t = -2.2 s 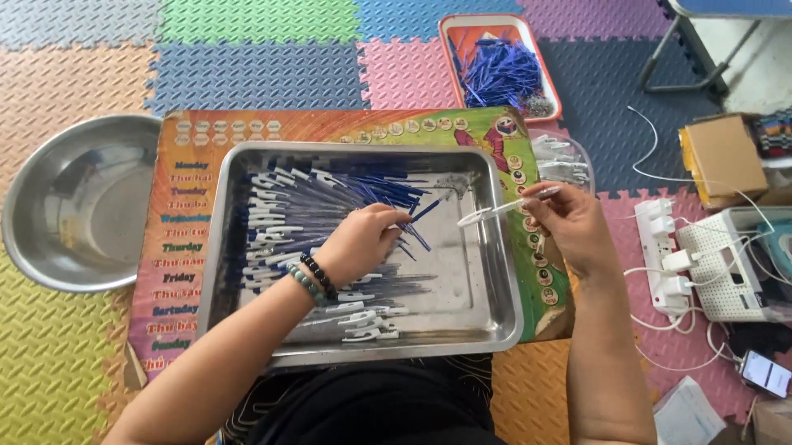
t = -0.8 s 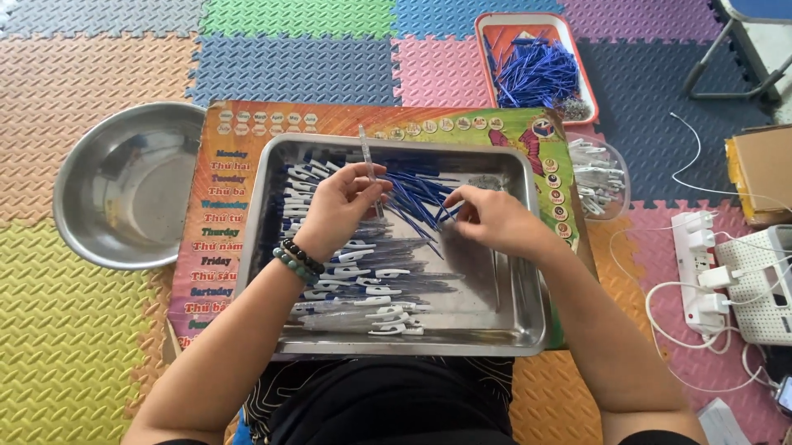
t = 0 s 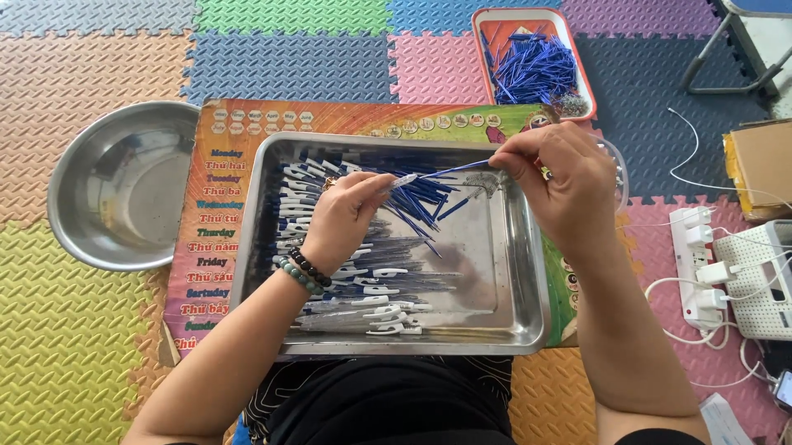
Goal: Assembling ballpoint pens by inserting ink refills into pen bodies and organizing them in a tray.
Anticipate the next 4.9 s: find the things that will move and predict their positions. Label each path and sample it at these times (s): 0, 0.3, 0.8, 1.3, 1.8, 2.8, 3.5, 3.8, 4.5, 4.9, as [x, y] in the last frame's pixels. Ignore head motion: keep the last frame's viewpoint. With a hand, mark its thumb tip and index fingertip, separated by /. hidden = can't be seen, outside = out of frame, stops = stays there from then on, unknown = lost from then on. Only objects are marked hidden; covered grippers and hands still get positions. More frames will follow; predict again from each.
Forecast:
clear pen body with white clip: [381, 189] [385, 187] [391, 186] [382, 177] [337, 142] [390, 173] [387, 174] [387, 174] [389, 183] [396, 187]
left hand: [384, 195]/[396, 174] [386, 195]/[397, 174] [382, 195]/[398, 174] [371, 186]/[386, 170] [333, 144]/[338, 134] [406, 181]/[408, 164] [405, 182]/[403, 166] [404, 181]/[404, 168] [409, 184]/[406, 175] [414, 192]/[409, 182]
right hand: [494, 151]/[501, 153] [492, 150]/[500, 151] [483, 149]/[494, 147] [526, 114]/[526, 126] [457, 210]/[449, 200] [453, 191]/[452, 191] [456, 192]/[458, 199] [456, 189]/[452, 191] [456, 181]/[453, 186] [459, 195]/[469, 200]

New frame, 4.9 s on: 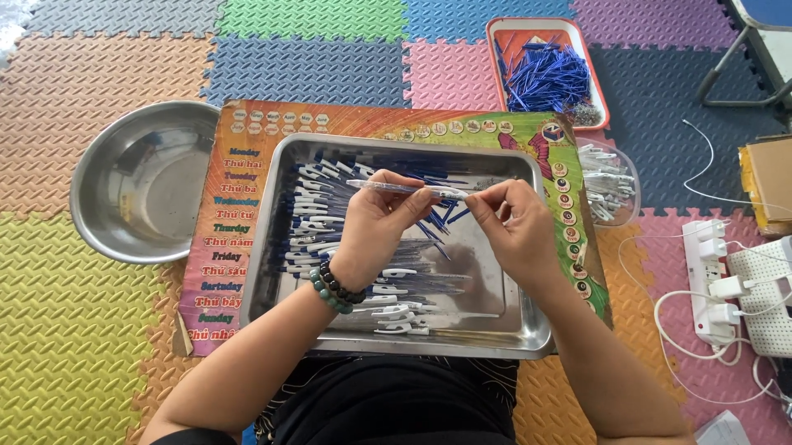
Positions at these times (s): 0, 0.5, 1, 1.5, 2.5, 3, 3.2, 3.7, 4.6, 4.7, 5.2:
clear pen body with white clip: [407, 189] [383, 159] hidden hidden hidden [517, 278] stops
blue ink refill: hidden [487, 191] [534, 172] [531, 178] [522, 182] [490, 196] [472, 186] [458, 118] [450, 156] [441, 163] [446, 162]
clear pen with white clip: hidden hidden hidden hidden hidden hidden hidden hidden [390, 196] [394, 170] [398, 204]
left hand: [424, 195]/[420, 185] [409, 162]/[405, 150] [481, 241]/[473, 233] [457, 237]/[452, 226] [458, 238]/[453, 228] [445, 193]/[452, 155] [430, 202]/[432, 195] [360, 208]/[358, 207] [377, 194]/[373, 179] [378, 154]/[374, 145] [400, 198]/[400, 157]
right hand: [468, 199]/[478, 204] [519, 197]/[524, 200] [563, 198]/[568, 202] [566, 205]/[572, 210] [559, 205]/[562, 209] [528, 207]/[532, 203] [493, 185]/[496, 181] [451, 122]/[440, 146] [418, 168]/[420, 163] [413, 174]/[413, 169] [408, 175]/[414, 169]

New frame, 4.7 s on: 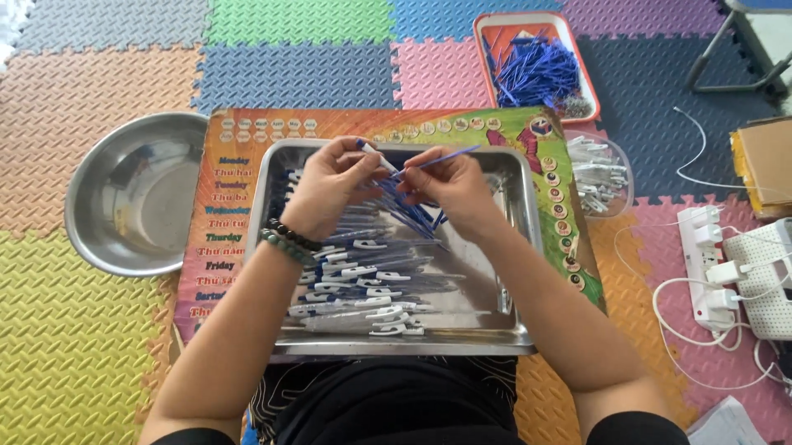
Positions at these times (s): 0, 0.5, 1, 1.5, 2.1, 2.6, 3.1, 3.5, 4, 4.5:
blue ink refill: [436, 161] [441, 159] [436, 163] [433, 168] [439, 159] hidden hidden hidden [415, 161] [440, 154]
clear pen with white clip: [390, 169] [395, 202] [395, 196] [396, 198] [396, 198] [403, 222] [411, 224] [402, 223] [397, 225] [390, 249]
left hand: [373, 154]/[369, 145] [396, 196]/[395, 156] [396, 197]/[389, 150] [398, 195]/[386, 150] [401, 197]/[386, 153] [407, 219]/[394, 178] [416, 228]/[409, 191] [405, 218]/[404, 184] [401, 218]/[403, 183] [400, 236]/[412, 203]
right hand: [408, 172]/[409, 168] [403, 173]/[409, 167] [399, 184]/[407, 175] [399, 185]/[406, 177] [409, 176]/[410, 162] [417, 166]/[411, 164] [419, 154]/[416, 170] [415, 156]/[408, 163] [411, 165]/[407, 171] [441, 142]/[432, 157]

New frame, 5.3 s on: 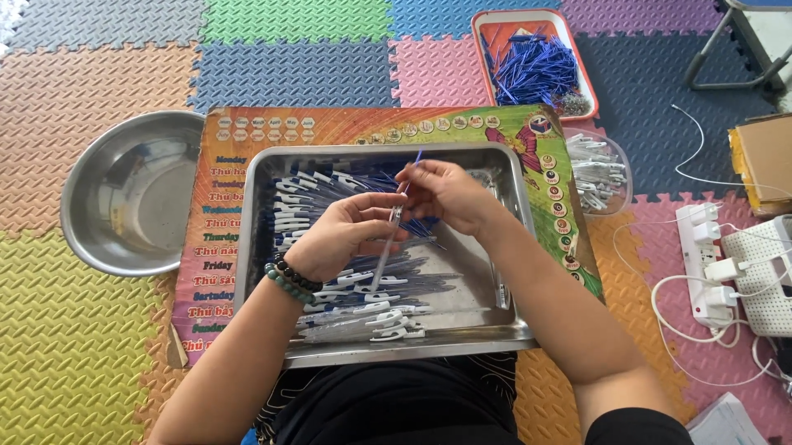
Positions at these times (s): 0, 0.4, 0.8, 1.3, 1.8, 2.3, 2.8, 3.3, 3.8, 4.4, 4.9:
blue ink refill: [413, 167] [454, 142] [465, 129] [450, 133] [438, 149] [419, 164] [420, 161] [423, 164] [423, 170] [405, 199] hidden
clear pen with white clip: [386, 247] [390, 249] [383, 303] stops
clear pen with white clip: hidden hidden hidden hidden hidden [384, 201] [375, 207] [386, 208] [384, 209] [384, 210] [383, 219]
left hand: [391, 226]/[402, 199] [398, 244]/[404, 206] [404, 290]/[407, 284] [367, 243]/[364, 240] [365, 256]/[361, 248] [356, 186]/[360, 174] [361, 179]/[372, 166] [385, 217]/[376, 160] [383, 216]/[374, 158] [382, 215]/[367, 158] [383, 221]/[375, 159]
right hand: [407, 164]/[401, 176] [453, 130]/[444, 148] [455, 137]/[468, 148] [442, 133]/[442, 153] [418, 166]/[416, 159] [400, 176]/[403, 179] [389, 182]/[394, 174] [389, 186]/[394, 177] [389, 192]/[395, 184] [384, 207]/[384, 196] [414, 200]/[404, 171]

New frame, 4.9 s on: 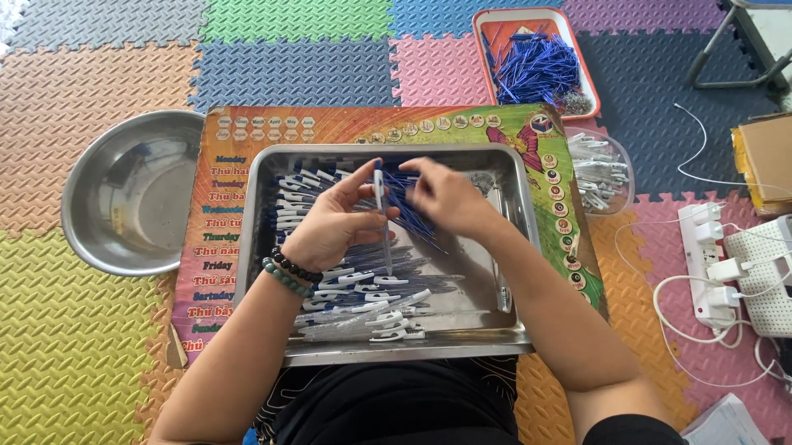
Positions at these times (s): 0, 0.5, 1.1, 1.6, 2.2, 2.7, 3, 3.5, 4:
blue ink refill: hidden hidden [410, 168] [412, 171] [426, 160] [407, 184] [407, 181] [422, 177] [418, 174]
clear pen with white clip: [384, 218] [394, 237] [388, 234] [389, 232] [387, 241] [383, 253] [385, 244] [367, 225] [363, 211]
left hand: [383, 219]/[375, 157] [393, 236]/[395, 167] [386, 237]/[388, 169] [388, 236]/[389, 170] [388, 240]/[403, 184] [380, 246]/[402, 201] [387, 227]/[402, 195] [377, 204]/[390, 200] [372, 196]/[385, 196]
right hand: [414, 198]/[405, 169] [408, 169]/[404, 181] [410, 170]/[411, 174] [408, 174]/[413, 178] [439, 143]/[431, 140] [414, 171]/[421, 165] [398, 174]/[389, 192] [439, 148]/[422, 171] [420, 163]/[413, 183]

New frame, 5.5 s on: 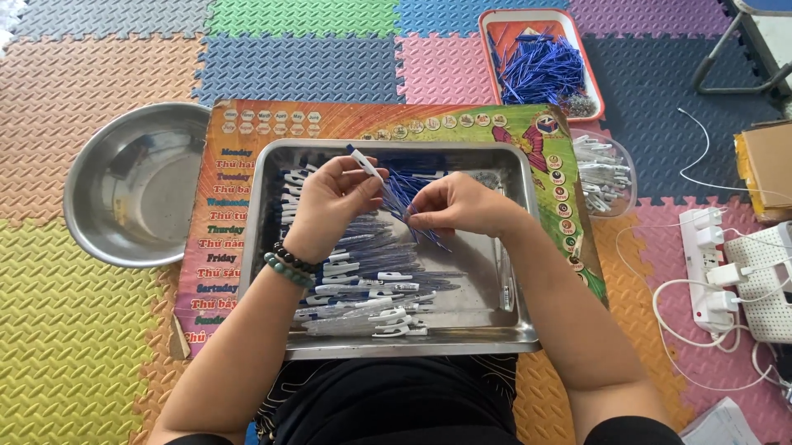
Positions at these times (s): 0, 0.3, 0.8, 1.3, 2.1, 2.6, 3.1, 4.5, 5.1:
blue ink refill: [410, 209] [440, 155] [438, 169] [438, 172] [432, 159] [431, 167] [430, 175] [410, 176] [421, 177]
clear pen with white clip: [377, 180] [388, 201] [397, 207] [402, 205] [395, 211] [406, 233] [408, 238] [383, 217] [371, 222]
left hand: [377, 178]/[373, 160] [378, 184]/[385, 163] [395, 206]/[398, 165] [399, 207]/[403, 165] [394, 208]/[394, 169] [406, 230]/[417, 195] [407, 235]/[419, 198] [389, 196]/[402, 188] [383, 195]/[393, 190]
right hand: [413, 226]/[413, 224] [420, 171]/[423, 161] [403, 184]/[411, 176] [405, 189]/[414, 183] [428, 197]/[422, 157] [419, 167]/[426, 185] [435, 158]/[423, 159] [421, 170]/[398, 187] [434, 163]/[421, 165]

